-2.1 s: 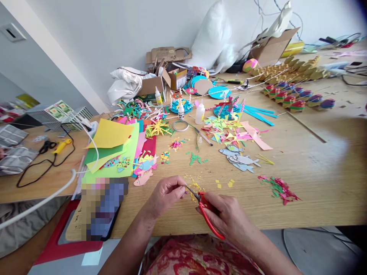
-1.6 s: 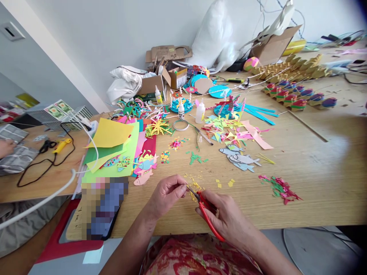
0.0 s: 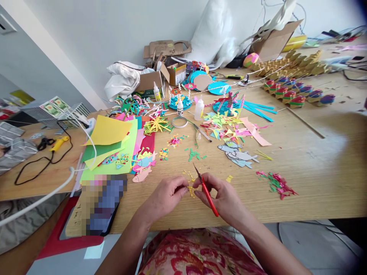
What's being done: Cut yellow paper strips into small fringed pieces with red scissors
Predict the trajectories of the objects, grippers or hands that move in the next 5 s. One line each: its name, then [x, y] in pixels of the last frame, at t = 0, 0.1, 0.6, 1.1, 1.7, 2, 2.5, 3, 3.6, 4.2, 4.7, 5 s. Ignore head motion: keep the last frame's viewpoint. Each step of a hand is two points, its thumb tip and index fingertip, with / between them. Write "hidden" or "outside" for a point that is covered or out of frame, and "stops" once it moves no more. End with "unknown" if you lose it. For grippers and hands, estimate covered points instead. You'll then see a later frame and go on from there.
red scissors: [206, 191] [203, 189] [206, 185] [202, 186] [205, 193] [203, 199] [202, 199] [203, 200] [203, 201] [202, 201] [204, 198] [204, 196]
small yellow paper piece: [190, 185] [191, 186] [192, 184] [192, 184] [189, 180] [187, 180] [188, 182] [187, 181] [184, 180] [185, 181] [182, 181] [163, 157]
left hand: [187, 189]/[189, 194] [189, 191]/[192, 196] [189, 189]/[192, 192] [190, 188]/[194, 193] [188, 183]/[189, 189] [187, 181]/[187, 188] [188, 183]/[187, 191] [187, 184]/[185, 191] [184, 182]/[183, 189] [185, 183]/[185, 190] [181, 181]/[180, 189] [161, 161]/[163, 166]
right hand: [197, 191]/[199, 192] [196, 189]/[197, 190] [195, 186]/[197, 187] [197, 185]/[197, 187] [196, 190]/[202, 195] [195, 197]/[202, 203] [196, 196]/[203, 204] [197, 197]/[206, 207] [196, 199]/[206, 209] [195, 199]/[205, 209] [199, 196]/[206, 206] [202, 195]/[205, 201]

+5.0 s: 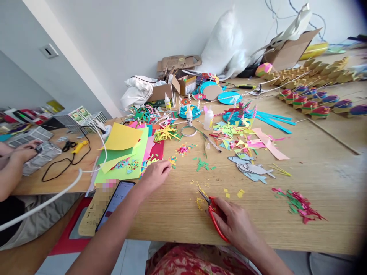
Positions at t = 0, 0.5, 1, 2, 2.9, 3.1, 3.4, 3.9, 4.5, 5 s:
red scissors: [213, 209] [213, 212] [211, 218] [213, 221] [249, 201] [242, 197] [234, 195] [231, 193] [224, 194] [217, 208]
small yellow paper piece: [228, 196] [228, 196] [228, 196] [230, 195] [224, 191] [219, 187] [214, 189] [212, 189] [208, 190] [201, 187]
left hand: [169, 168]/[170, 174] [168, 160]/[170, 164] [205, 183]/[209, 183] [229, 195]/[229, 195] [219, 183]/[219, 186] [213, 185]/[215, 189] [210, 188]/[212, 191] [209, 192]/[212, 191] [205, 193]/[207, 200] [201, 189]/[202, 195]
right hand: [211, 208]/[214, 215] [211, 210]/[215, 217] [209, 218]/[215, 224] [210, 220]/[218, 228] [230, 201]/[232, 197] [223, 193]/[225, 188] [216, 191]/[220, 189] [214, 190]/[219, 188] [209, 191]/[213, 190] [209, 204]/[215, 210]

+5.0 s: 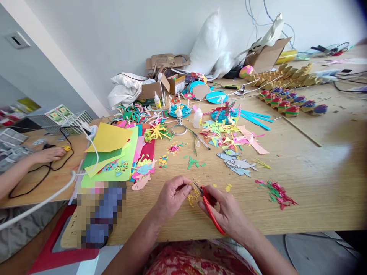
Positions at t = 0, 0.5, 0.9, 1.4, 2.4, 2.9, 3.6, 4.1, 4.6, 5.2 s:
red scissors: [207, 203] [205, 203] [205, 205] [206, 208] [205, 210] stops
small yellow paper piece: [192, 184] [190, 185] [191, 186] [189, 189] [187, 191] stops
left hand: [191, 186]/[193, 192] [191, 187]/[191, 194] [192, 189]/[191, 195] [190, 192]/[191, 198] [187, 193]/[187, 199] [188, 193]/[187, 200] [186, 192]/[186, 195] [184, 190]/[182, 192] [186, 192]/[184, 195] [186, 193]/[185, 196]
right hand: [200, 200]/[206, 205] [198, 201]/[205, 207] [199, 202]/[209, 210] [200, 205]/[209, 215] [198, 207]/[205, 214] [199, 208]/[208, 215] [199, 206]/[209, 216] [194, 208]/[205, 215] stops

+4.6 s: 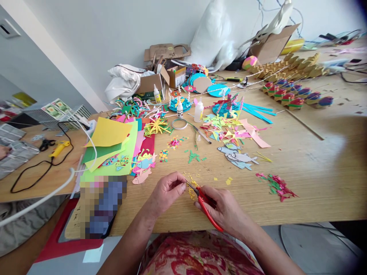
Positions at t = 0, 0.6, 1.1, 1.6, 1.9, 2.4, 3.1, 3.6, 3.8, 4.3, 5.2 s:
red scissors: [204, 202] [203, 203] [203, 201] [203, 190] [200, 186] [204, 182] [205, 181] [202, 200] stops
left hand: [187, 186]/[185, 188] [187, 186]/[186, 189] [185, 187]/[185, 189] [186, 189]/[190, 192] [188, 189]/[192, 192] [190, 185]/[191, 190] [191, 185]/[192, 191] [185, 181]/[185, 187] [187, 183]/[185, 189] [187, 186]/[186, 191] [185, 185]/[184, 189]
right hand: [195, 200]/[207, 207] [196, 201]/[207, 209] [197, 201]/[207, 210] [197, 189]/[197, 189] [195, 188]/[196, 189] [193, 186]/[196, 183] [194, 184]/[197, 182] [193, 198]/[202, 205] [193, 198]/[203, 205] [196, 198]/[206, 207] [196, 199]/[203, 204]

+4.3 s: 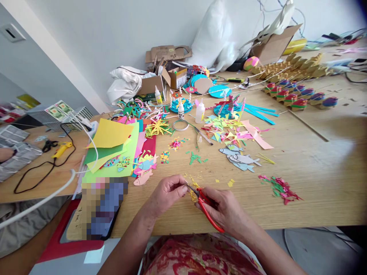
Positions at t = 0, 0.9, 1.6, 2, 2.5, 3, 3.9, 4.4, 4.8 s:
red scissors: [204, 203] [206, 204] [197, 188] [205, 182] [205, 180] [204, 199] [201, 200] stops
right hand: [197, 200]/[207, 209] [198, 201]/[205, 206] [195, 187]/[196, 190] [197, 185]/[198, 184] [196, 184]/[197, 183] [196, 196]/[203, 202] [195, 197]/[204, 205] stops

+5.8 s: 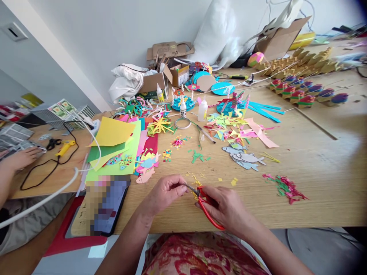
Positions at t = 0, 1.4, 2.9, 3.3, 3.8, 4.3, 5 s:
red scissors: [204, 202] [211, 199] [209, 206] [210, 207] [210, 206] [214, 207] [236, 188]
small yellow paper piece: [186, 185] [169, 151] hidden hidden hidden hidden hidden
left hand: [187, 188]/[186, 195] [165, 154]/[168, 156] [221, 179]/[221, 178] [222, 178]/[221, 178] [221, 179]/[221, 177] [220, 178]/[220, 179] [206, 170]/[209, 173]
right hand: [199, 199]/[206, 206] [208, 198]/[211, 203] [205, 206]/[212, 212] [206, 206]/[213, 213] [207, 205]/[213, 212] [210, 205]/[215, 211] [229, 185]/[227, 184]

